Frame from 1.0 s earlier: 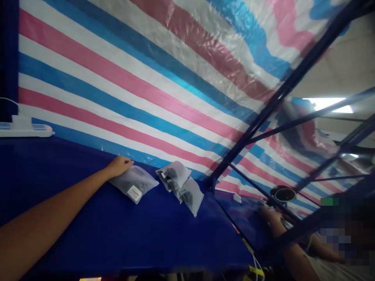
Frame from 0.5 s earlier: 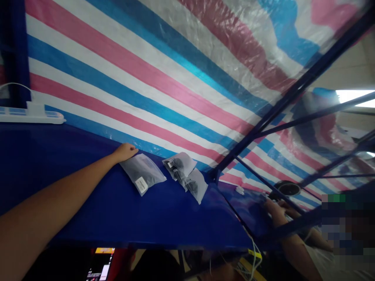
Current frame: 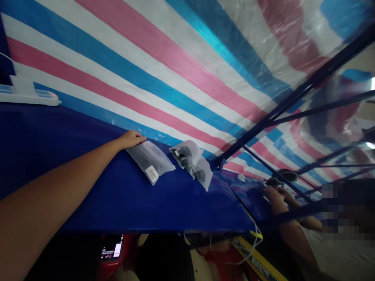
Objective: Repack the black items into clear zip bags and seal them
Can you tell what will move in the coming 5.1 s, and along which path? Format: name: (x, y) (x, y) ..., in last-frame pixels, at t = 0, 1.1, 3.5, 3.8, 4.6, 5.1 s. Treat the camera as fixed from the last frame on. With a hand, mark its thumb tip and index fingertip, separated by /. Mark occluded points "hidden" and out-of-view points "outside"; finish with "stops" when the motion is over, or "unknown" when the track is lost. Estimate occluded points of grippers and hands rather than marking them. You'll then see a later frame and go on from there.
left hand: (148, 139)/(141, 144) (139, 134)/(138, 138) (146, 139)/(141, 144) (142, 138)/(138, 144) (157, 138)/(159, 146) (154, 133)/(153, 140)
right hand: (247, 246)/(243, 211) (160, 153)/(158, 154) unknown

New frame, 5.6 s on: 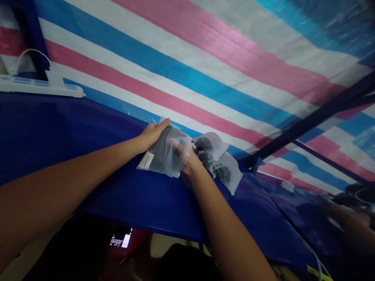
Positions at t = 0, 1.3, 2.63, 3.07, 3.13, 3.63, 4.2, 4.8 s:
frosted zip bag with white label: (166, 150) (165, 148) (166, 151) (166, 150) (165, 151) (163, 144) (144, 146) (147, 150)
folded black fabric item: (165, 151) hidden (168, 152) (168, 151) (169, 152) (178, 145) stops
left hand: (171, 120)/(169, 131) (158, 121)/(158, 130) (159, 128)/(157, 136) (160, 129)/(158, 137) (160, 129)/(159, 136) (152, 123)/(152, 130) (155, 127)/(154, 120) (169, 141)/(162, 142)

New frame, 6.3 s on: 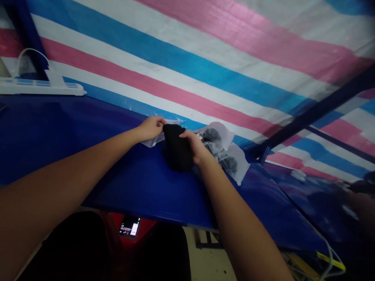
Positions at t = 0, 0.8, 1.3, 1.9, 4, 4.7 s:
frosted zip bag with white label: (158, 133) (167, 122) (166, 128) (165, 131) (167, 122) (169, 119)
folded black fabric item: (178, 148) (176, 152) (173, 150) (174, 146) (183, 139) (183, 137)
left hand: (164, 128)/(166, 128) (178, 132)/(180, 134) (163, 144)/(164, 139) (164, 146)/(158, 145) (182, 146)/(179, 147) (180, 144)/(175, 144)
right hand: (181, 136)/(173, 138) (173, 136)/(170, 134) (174, 134)/(173, 137) (179, 132)/(179, 135) (179, 127)/(175, 131) (178, 130)/(178, 130)

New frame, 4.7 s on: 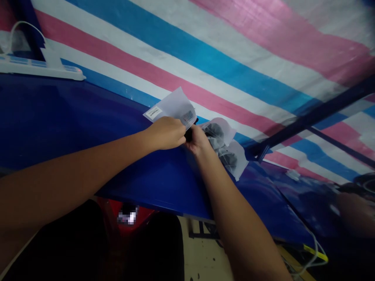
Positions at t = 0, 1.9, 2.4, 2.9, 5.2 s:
frosted zip bag with white label: (173, 110) (192, 104) (190, 114) (180, 122) (169, 135)
folded black fabric item: (186, 130) (194, 119) (189, 116) hidden (169, 138)
left hand: (183, 137)/(177, 137) (185, 124)/(180, 134) (187, 131)/(182, 141) (186, 116)/(176, 124) (162, 112)/(158, 105)
right hand: (181, 123)/(181, 123) (195, 114)/(195, 113) (193, 111)/(187, 114) unknown

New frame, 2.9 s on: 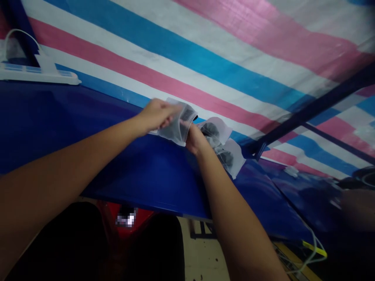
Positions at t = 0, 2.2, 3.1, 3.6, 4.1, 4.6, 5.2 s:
frosted zip bag with white label: (175, 123) (165, 136) (163, 136) (164, 139) (157, 135) (154, 124) (152, 120)
folded black fabric item: hidden (165, 139) (162, 138) (164, 141) (155, 137) hidden hidden
left hand: (180, 116)/(171, 125) (157, 113)/(153, 106) (161, 116)/(161, 111) (167, 127)/(169, 123) (165, 130)/(164, 123) (165, 132)/(166, 130) (166, 140)/(167, 141)

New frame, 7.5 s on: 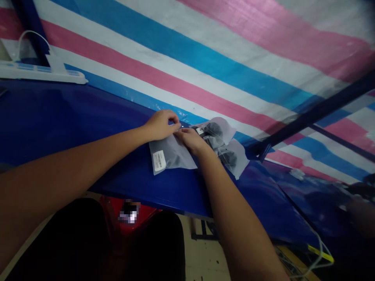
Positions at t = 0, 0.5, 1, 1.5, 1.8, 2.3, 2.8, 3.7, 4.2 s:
frosted zip bag with white label: (172, 152) (179, 144) (175, 129) (171, 132) (171, 130) (170, 124) (171, 123) (170, 120) (170, 117)
folded black fabric item: (172, 155) (176, 144) (173, 129) (170, 132) (170, 131) (170, 124) (170, 122) (170, 119) (169, 117)
left hand: (178, 125)/(178, 126) (163, 112)/(162, 113) (173, 108)/(176, 120) (177, 119)/(173, 119) (173, 115)/(168, 113) (149, 102)/(151, 103) (162, 115)/(157, 118) (160, 119)/(157, 116) (156, 121)/(155, 117)
right hand: (174, 132)/(177, 137) (178, 122)/(177, 125) (188, 113)/(180, 115) (180, 122)/(178, 126) (185, 120)/(182, 126) (176, 129)/(167, 128) (177, 138)/(166, 135) (178, 130)/(177, 125) (177, 126)/(177, 121)

